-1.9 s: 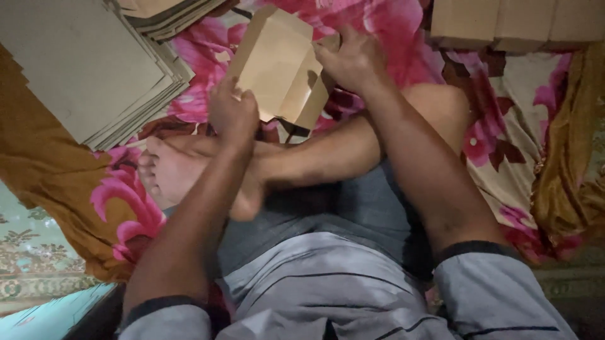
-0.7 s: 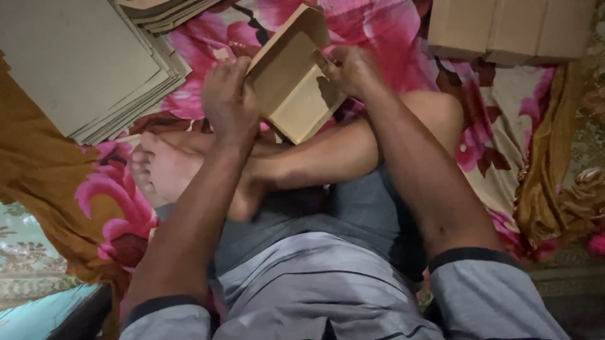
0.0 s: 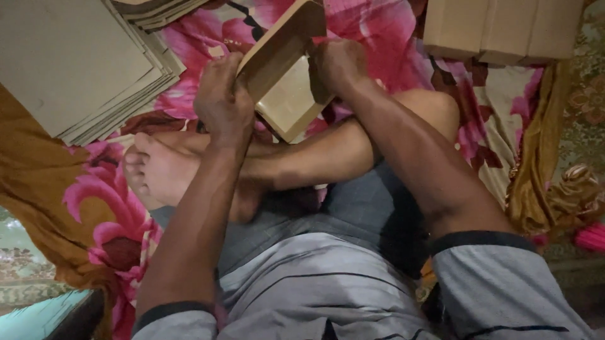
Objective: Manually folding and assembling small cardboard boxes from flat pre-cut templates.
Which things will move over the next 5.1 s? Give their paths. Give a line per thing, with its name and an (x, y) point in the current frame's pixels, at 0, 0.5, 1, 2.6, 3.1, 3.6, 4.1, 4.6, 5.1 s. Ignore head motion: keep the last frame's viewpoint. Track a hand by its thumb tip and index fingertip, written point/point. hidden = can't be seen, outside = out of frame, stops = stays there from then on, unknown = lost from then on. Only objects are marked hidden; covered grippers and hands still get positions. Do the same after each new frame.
brown cardboard box: (286, 74) (294, 74) (293, 73) (291, 67) (286, 72) (286, 77) (296, 82) (285, 78) (268, 81)
left hand: (235, 76)/(245, 59) (262, 100)/(261, 65) (257, 91)/(258, 64) (269, 98)/(263, 66) (279, 85)/(265, 75) (271, 74)/(258, 79) (278, 82)/(272, 83) (275, 71)/(267, 55) (236, 64)/(233, 50)
right hand: (318, 50)/(324, 65) (349, 39)/(346, 54) (336, 42)/(319, 20) (326, 42)/(321, 38) (333, 34)/(335, 37) (326, 30)/(329, 40) (301, 61)/(300, 53) (296, 64)/(301, 35) (292, 88)/(298, 40)

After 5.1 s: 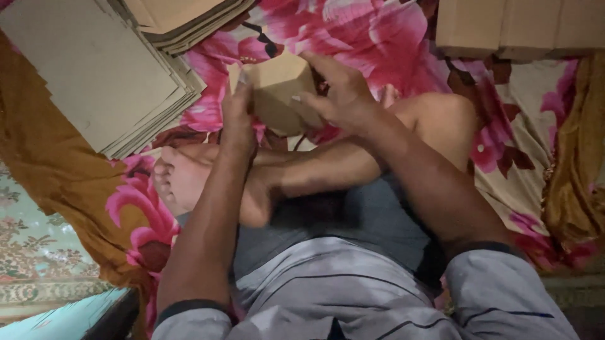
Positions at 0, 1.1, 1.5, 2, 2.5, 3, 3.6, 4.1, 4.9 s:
brown cardboard box: (277, 93) (281, 98) (278, 101) (280, 104) (288, 107) (288, 111) (289, 117) (289, 117) (280, 116)
left hand: (246, 79)/(245, 66) (252, 79)/(255, 72) (249, 78)/(253, 72) (250, 76)/(240, 67) (287, 104)/(274, 68) (293, 108)/(274, 70) (290, 100)/(282, 72) (287, 102)/(284, 78) (271, 110)/(267, 84)
right hand: (298, 97)/(302, 52) (295, 86)/(304, 49) (292, 88)/(287, 58) (292, 84)/(287, 74) (295, 87)/(287, 77) (291, 94)/(282, 82) (289, 89)/(285, 87) (289, 91)/(288, 92) (285, 96)/(285, 94)

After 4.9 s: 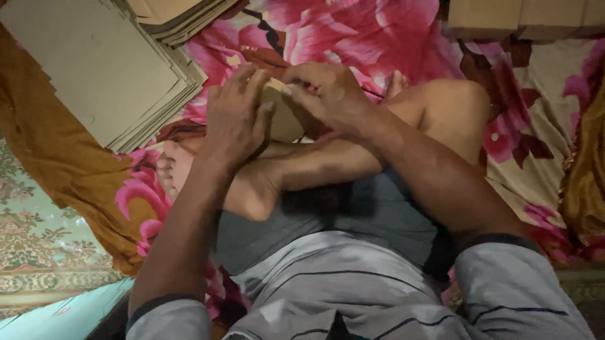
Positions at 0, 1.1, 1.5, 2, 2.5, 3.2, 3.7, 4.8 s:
brown cardboard box: (281, 109) (250, 80) (261, 81) (268, 83) (269, 84) (271, 93) (269, 87) (273, 106)
left hand: (271, 102)/(267, 75) (196, 73)/(192, 57) (204, 73)/(210, 54) (210, 73)/(207, 55) (212, 74)/(209, 53) (215, 77)/(214, 57) (212, 76)/(212, 56) (222, 82)/(225, 62)
right hand: (286, 87)/(285, 85) (332, 56)/(325, 27) (319, 69)/(322, 51) (328, 65)/(330, 64) (326, 69)/(331, 55) (332, 78)/(336, 78) (335, 62)/(331, 52) (334, 68)/(317, 55)

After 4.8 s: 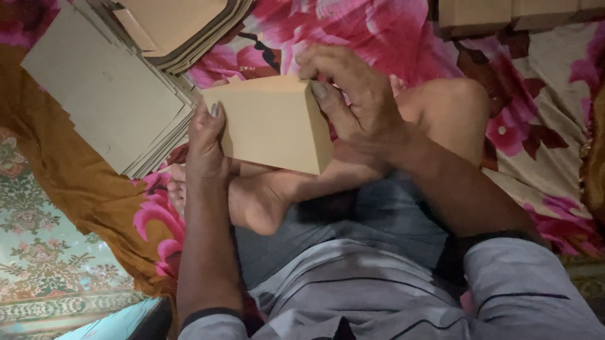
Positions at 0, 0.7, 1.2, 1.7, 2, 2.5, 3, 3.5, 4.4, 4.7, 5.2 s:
brown cardboard box: (269, 123) (265, 127) (269, 145) (267, 158) (266, 161) (273, 159) (272, 155) (273, 153) (269, 153) (267, 153) (290, 162)
left hand: (221, 104)/(223, 86) (220, 104)/(224, 85) (219, 112)/(226, 90) (219, 124)/(228, 92) (220, 123)/(230, 93) (225, 124)/(234, 95) (224, 120)/(231, 93) (223, 123)/(229, 94) (221, 122)/(227, 94) (215, 117)/(227, 95) (238, 140)/(239, 121)
right hand: (319, 84)/(303, 73) (308, 107)/(300, 78) (308, 145)/(296, 103) (317, 175)/(294, 129) (320, 159)/(294, 136) (319, 178)/(291, 131) (305, 136)/(297, 124) (321, 166)/(301, 126) (308, 146)/(306, 132) (309, 142)/(306, 133) (337, 168)/(339, 132)

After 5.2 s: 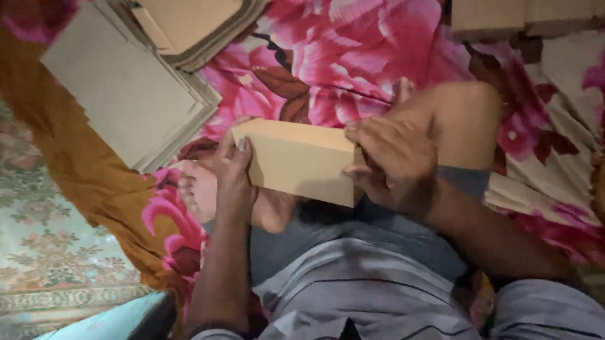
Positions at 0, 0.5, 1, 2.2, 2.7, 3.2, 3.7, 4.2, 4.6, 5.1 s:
brown cardboard box: (298, 161) (301, 169) (297, 171) (296, 163) (296, 166) (294, 173) (297, 172) (297, 172) (296, 171) (300, 166)
left hand: (247, 138)/(248, 119) (251, 172)/(231, 145) (255, 171)/(253, 150) (233, 154)/(250, 142) (235, 148)/(246, 140) (230, 143)/(248, 134) (237, 138)/(251, 134) (238, 139)/(250, 136) (238, 137)/(250, 136) (244, 138)/(254, 133)
right hand: (346, 168)/(349, 132) (352, 155)/(347, 137) (352, 149)/(342, 135) (354, 130)/(336, 117) (353, 126)/(335, 124) (348, 135)/(337, 132) (348, 131)/(343, 129) (348, 129)/(344, 131) (349, 128)/(344, 130) (351, 152)/(344, 114)

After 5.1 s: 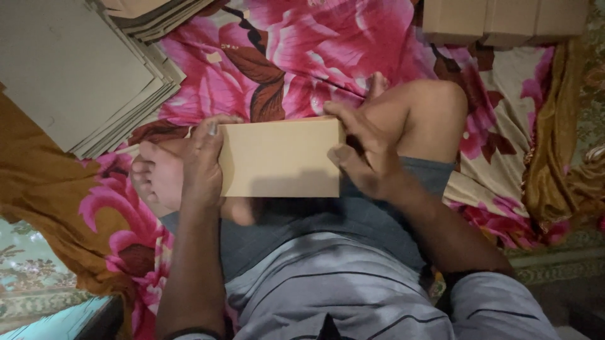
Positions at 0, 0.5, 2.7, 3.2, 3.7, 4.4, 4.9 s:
left hand: (217, 126)/(227, 120) (214, 130)/(229, 124) (245, 121)/(252, 121) (245, 121)/(253, 123) (250, 120)/(258, 123) (319, 138)/(314, 141) (313, 128)/(308, 137)
right hand: (335, 145)/(330, 106) (335, 149)/(328, 118) (572, 32)/(557, 40) unknown

